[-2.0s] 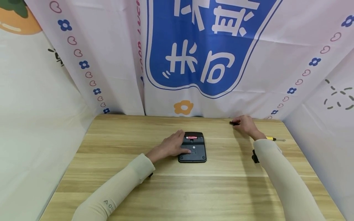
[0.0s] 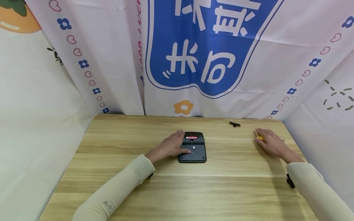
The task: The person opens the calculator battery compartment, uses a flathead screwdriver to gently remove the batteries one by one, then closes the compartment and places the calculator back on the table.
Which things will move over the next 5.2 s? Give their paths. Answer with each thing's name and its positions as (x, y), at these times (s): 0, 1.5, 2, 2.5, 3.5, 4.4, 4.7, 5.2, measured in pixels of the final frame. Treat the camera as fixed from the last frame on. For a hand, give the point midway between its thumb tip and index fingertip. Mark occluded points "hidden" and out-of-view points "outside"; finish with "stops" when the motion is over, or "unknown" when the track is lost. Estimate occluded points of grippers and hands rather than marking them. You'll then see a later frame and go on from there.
yellow-handled screwdriver: (261, 138) (259, 136) (260, 133) (260, 130) (266, 119) (264, 125) (260, 124) (253, 124)
right hand: (250, 134) (253, 134) (253, 133) (253, 130) (257, 118) (258, 113) (257, 111) (252, 109)

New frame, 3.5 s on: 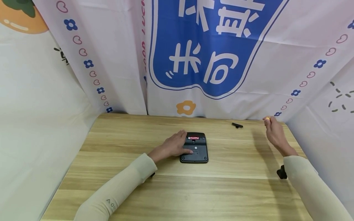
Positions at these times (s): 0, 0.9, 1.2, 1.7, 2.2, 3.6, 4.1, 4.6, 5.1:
yellow-handled screwdriver: (268, 120) (266, 126) (262, 125) (253, 124) (245, 123) (222, 124) (214, 125) (209, 127) (207, 127)
right hand: (260, 120) (261, 114) (260, 112) (254, 110) (246, 110) (222, 112) (213, 113) (208, 114) (205, 116)

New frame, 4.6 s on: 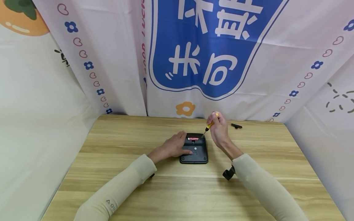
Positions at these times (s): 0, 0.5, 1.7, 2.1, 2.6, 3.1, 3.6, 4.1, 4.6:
right hand: (208, 115) (204, 116) (200, 118) (205, 120) (210, 120) (199, 121) (203, 121) (210, 121) (214, 122)

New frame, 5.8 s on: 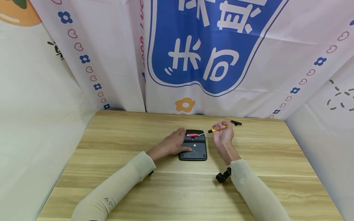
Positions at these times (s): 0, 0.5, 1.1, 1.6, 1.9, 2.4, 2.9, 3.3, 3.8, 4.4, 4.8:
yellow-handled screwdriver: (213, 131) (213, 131) (213, 131) (213, 131) (214, 130) (217, 130) (223, 129) (228, 130) (235, 129) (245, 127) (249, 127)
right hand: (219, 122) (220, 124) (220, 123) (220, 123) (221, 122) (224, 121) (230, 122) (235, 123) (242, 122) (252, 120) (257, 120)

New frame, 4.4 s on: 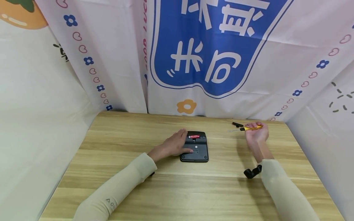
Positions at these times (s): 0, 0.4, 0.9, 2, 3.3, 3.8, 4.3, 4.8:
yellow-handled screwdriver: (246, 129) (251, 129) (257, 129) (269, 131) (284, 120) (273, 123) (268, 128) (265, 133)
right hand: (254, 122) (258, 122) (265, 122) (279, 124) (272, 117) (261, 124) (256, 130) (254, 135)

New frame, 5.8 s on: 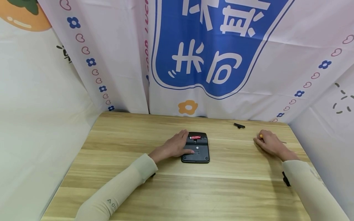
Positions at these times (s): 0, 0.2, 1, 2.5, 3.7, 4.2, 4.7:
right hand: (251, 139) (251, 139) (250, 138) (251, 132) (241, 130) (233, 130) (225, 129)

